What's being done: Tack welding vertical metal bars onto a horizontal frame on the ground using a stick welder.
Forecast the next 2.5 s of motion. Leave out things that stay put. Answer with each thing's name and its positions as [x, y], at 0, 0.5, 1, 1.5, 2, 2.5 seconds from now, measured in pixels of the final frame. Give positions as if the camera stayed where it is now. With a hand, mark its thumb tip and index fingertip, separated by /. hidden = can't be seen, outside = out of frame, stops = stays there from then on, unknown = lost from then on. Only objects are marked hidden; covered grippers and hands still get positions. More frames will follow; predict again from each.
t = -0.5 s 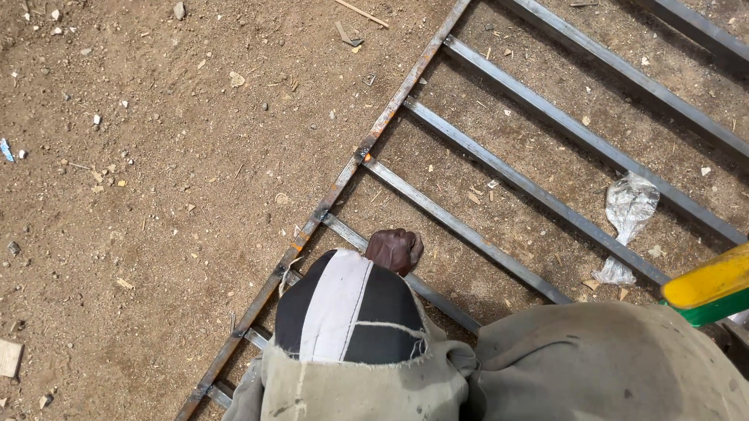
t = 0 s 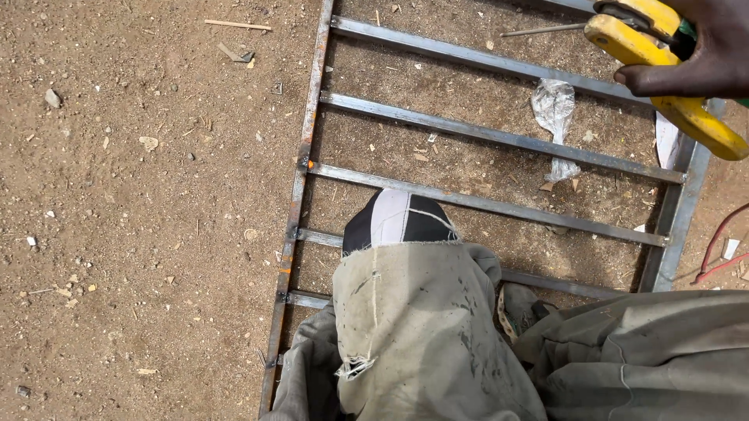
yellow and green electrode holder with welding rod: hidden [531, 1] [437, 26] [449, 6] [503, 101] [551, 122]
left hand: [384, 258]/[379, 267] [367, 257]/[362, 268] [379, 200]/[376, 214] [382, 203]/[381, 218] [389, 220]/[391, 235] [383, 225]/[389, 243]

